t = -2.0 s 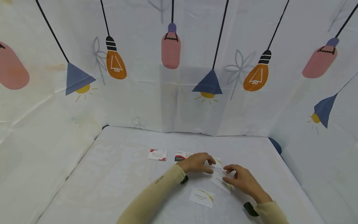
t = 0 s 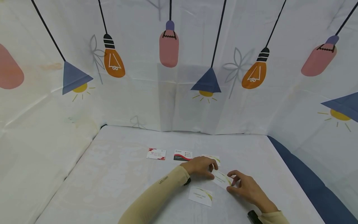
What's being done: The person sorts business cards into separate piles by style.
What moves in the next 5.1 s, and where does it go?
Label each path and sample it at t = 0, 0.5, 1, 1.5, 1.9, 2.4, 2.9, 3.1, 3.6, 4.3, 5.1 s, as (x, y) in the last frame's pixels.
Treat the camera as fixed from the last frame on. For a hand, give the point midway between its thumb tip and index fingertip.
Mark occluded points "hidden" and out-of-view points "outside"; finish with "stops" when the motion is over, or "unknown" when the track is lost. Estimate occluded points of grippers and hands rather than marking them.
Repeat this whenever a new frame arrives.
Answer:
white business card with yellow-green curve: (222, 180) (221, 179) (221, 179) (220, 177) (217, 172) (214, 166) (212, 159) (212, 158) (211, 159) stops
left hand: (217, 176) (216, 176) (216, 175) (214, 172) (212, 169) (209, 161) (207, 155) (207, 155) (206, 157) stops
right hand: (229, 186) (229, 185) (229, 184) (228, 181) (226, 176) (223, 167) (221, 158) stops

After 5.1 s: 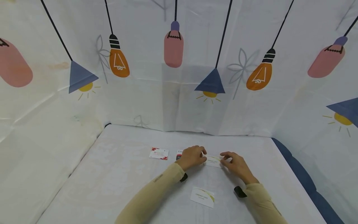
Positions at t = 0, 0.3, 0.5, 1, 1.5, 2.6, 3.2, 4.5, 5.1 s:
white business card with yellow-green curve: (202, 197) (202, 197) (202, 197) (202, 197) (202, 197) (203, 196) (203, 195) (204, 191) (206, 188)
left hand: (207, 158) (205, 160) (205, 163) (202, 171) (198, 184) (195, 195) (195, 194) (197, 189) (200, 184)
right hand: (223, 160) (222, 162) (220, 164) (217, 174) (213, 187) (210, 202) (211, 199) (211, 196) (214, 190)

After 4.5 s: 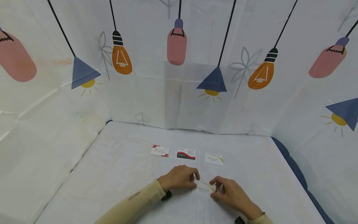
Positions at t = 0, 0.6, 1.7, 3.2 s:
white business card with yellow-green curve: (204, 189) (206, 185) (213, 169) hidden
left hand: (198, 186) (201, 181) (208, 165) unknown
right hand: (211, 193) (214, 188) (222, 172) unknown

